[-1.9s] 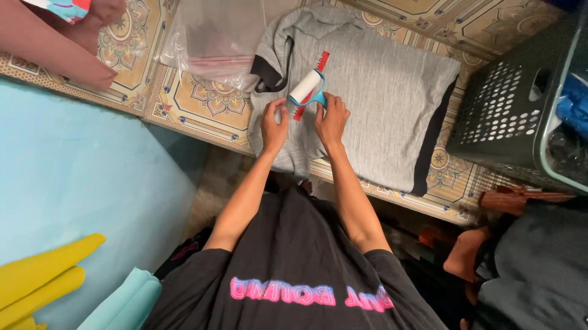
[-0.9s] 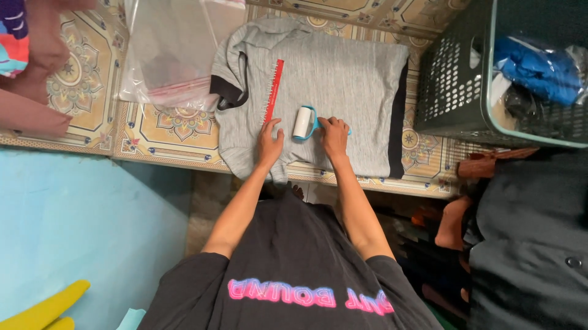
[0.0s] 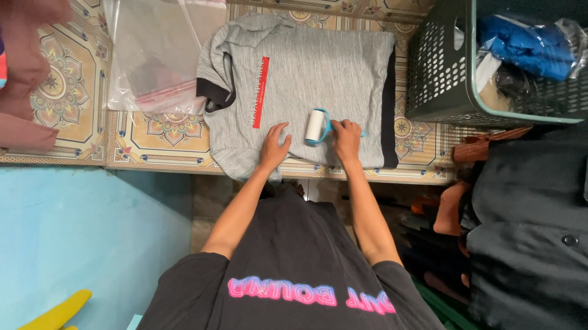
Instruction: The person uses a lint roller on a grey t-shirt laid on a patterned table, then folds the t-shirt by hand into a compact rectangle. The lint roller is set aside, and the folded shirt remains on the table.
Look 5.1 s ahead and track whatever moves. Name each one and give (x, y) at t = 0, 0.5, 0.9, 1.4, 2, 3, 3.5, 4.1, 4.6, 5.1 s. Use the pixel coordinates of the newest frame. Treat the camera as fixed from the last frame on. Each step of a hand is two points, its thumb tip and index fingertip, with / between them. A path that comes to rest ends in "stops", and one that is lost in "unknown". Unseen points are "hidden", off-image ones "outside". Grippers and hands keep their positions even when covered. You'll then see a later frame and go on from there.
blue lint roller with white roll: (320, 126) (333, 132) (333, 128) (362, 138) (258, 100) (261, 90) (285, 91) (264, 87) (325, 90) (278, 83)
left hand: (290, 137)/(289, 123) (299, 142)/(296, 128) (316, 143)/(319, 131) (309, 140)/(312, 131) (263, 130)/(261, 122) (246, 112)/(244, 101) (247, 112)/(248, 100) (237, 109)/(237, 96) (258, 107)/(257, 95) (275, 105)/(273, 89)
right hand: (332, 132)/(331, 123) (345, 137)/(344, 129) (346, 134)/(345, 125) (374, 144)/(373, 136) (272, 103)/(268, 94) (276, 92)/(271, 84) (303, 97)/(297, 86) (280, 92)/(275, 83) (342, 94)/(337, 86) (296, 83)/(288, 77)

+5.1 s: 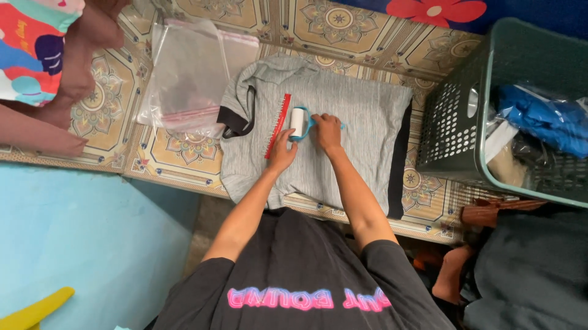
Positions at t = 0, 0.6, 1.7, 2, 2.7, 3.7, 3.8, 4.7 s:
blue lint roller with white roll: (301, 122) (348, 130) (320, 102) (270, 84) (306, 81) (337, 75) (328, 73) (324, 92)
left hand: (295, 143)/(296, 128) (290, 138)/(292, 125) (280, 114)/(282, 104) (271, 112)/(264, 93) (288, 95)/(284, 76) (319, 91)/(320, 75) (319, 90)/(319, 74) (312, 105)/(314, 96)
right hand: (319, 124)/(312, 117) (363, 137)/(359, 128) (334, 108)/(331, 101) (283, 87)/(278, 81) (323, 84)/(317, 78) (349, 80)/(347, 71) (342, 77)/(337, 67) (339, 95)/(334, 87)

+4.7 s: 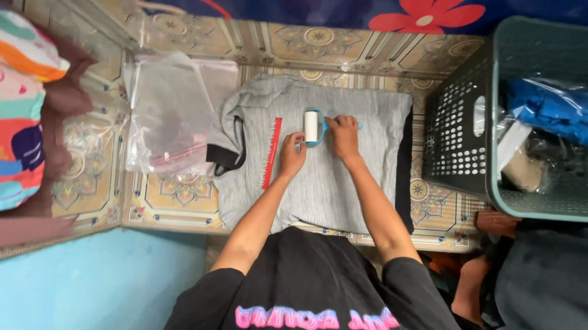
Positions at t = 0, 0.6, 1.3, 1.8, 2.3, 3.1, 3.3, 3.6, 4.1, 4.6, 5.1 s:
blue lint roller with white roll: (315, 126) (332, 144) (303, 164) (327, 175) (266, 168) (157, 204) (148, 206) (144, 205) (147, 201) (155, 205) (155, 205)
left hand: (303, 144)/(304, 134) (276, 173)/(275, 161) (256, 198)/(256, 188) (272, 209)/(274, 197) (236, 203)/(232, 191) (139, 249)/(129, 239) (130, 255)/(118, 245) (127, 252)/(115, 241) (139, 241)/(124, 233) (188, 216)/(186, 207) (273, 205)/(274, 194)
right hand: (332, 128)/(325, 121) (346, 167)/(342, 146) (317, 176)/(310, 167) (338, 191)/(335, 182) (274, 186)/(271, 178) (160, 217)/(152, 211) (154, 219)/(145, 209) (147, 220)/(140, 209) (152, 216)/(146, 203) (201, 202)/(200, 193) (302, 206)/(306, 197)

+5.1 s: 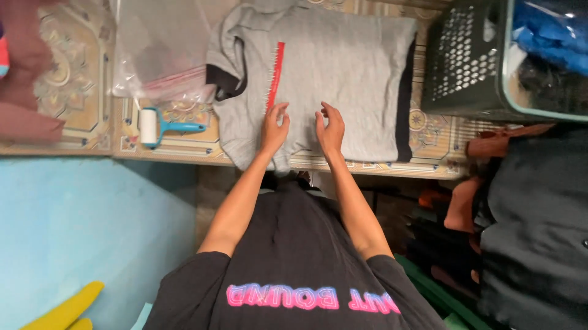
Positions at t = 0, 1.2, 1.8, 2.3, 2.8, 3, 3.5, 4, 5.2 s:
grey t-shirt with black trim: (314, 87) (316, 80) (321, 77) (327, 65) (331, 68) (328, 81) (324, 95) (322, 98) (318, 85)
left hand: (287, 115)/(288, 103) (326, 147)/(324, 134) (280, 138)/(288, 122) (288, 113)/(298, 96) (277, 97)/(301, 74) (269, 127)/(282, 107) (253, 155)/(264, 137) (300, 149)/(304, 124) (318, 80)/(308, 50)
right hand: (317, 113)/(321, 103) (357, 138)/(353, 133) (377, 131)/(372, 122) (394, 107)/(392, 104) (437, 94)/(432, 86) (426, 121)/(421, 115) (415, 144)/(412, 137) (370, 134)/(366, 123) (327, 80)/(339, 57)

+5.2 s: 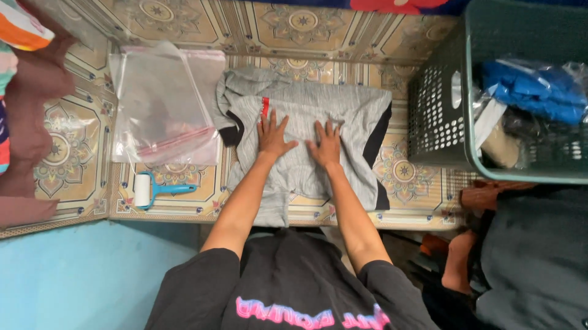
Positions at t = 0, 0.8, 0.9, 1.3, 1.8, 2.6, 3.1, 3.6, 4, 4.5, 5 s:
grey t-shirt with black trim: (305, 139) (304, 129) (306, 130) (307, 135) (305, 147) (300, 153) (308, 192) (309, 213) (299, 179) (295, 122) (296, 124)
left hand: (298, 143)/(287, 116) (283, 150)/(278, 140) (293, 182)/(287, 168) (282, 184)/(287, 178) (263, 205)/(265, 201) (239, 203)/(240, 186) (218, 188)/(217, 178) unknown
right hand: (307, 142)/(317, 121) (331, 151)/(334, 139) (319, 176)/(323, 167) (326, 190)/(327, 184) (356, 207)/(353, 198) (370, 200)/(366, 192) (433, 214)/(425, 201) (507, 213)/(498, 201) (384, 125)/(383, 122) (326, 128)/(332, 112) (321, 155)/(332, 139)

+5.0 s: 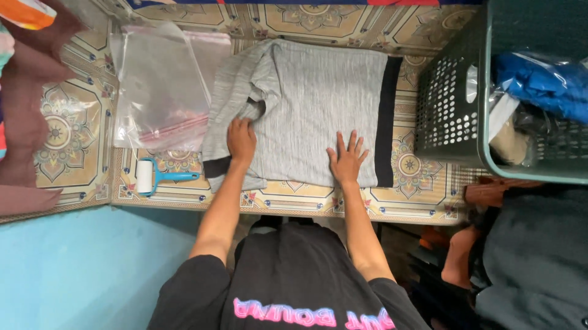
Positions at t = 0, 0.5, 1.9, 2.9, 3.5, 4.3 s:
grey t-shirt with black trim: (305, 115) (303, 119) (301, 129) (310, 138) (309, 134) (302, 139)
left hand: (250, 125)/(248, 120) (292, 147)/(291, 129) (248, 175)/(250, 170) (249, 166)/(257, 157) (260, 167)/(266, 154) (263, 185)/(263, 169)
right hand: (330, 147)/(342, 131) (305, 151)/(311, 134) (336, 186)/(334, 173) (378, 179)/(373, 172) (336, 164)/(339, 149) (289, 156)/(290, 140)

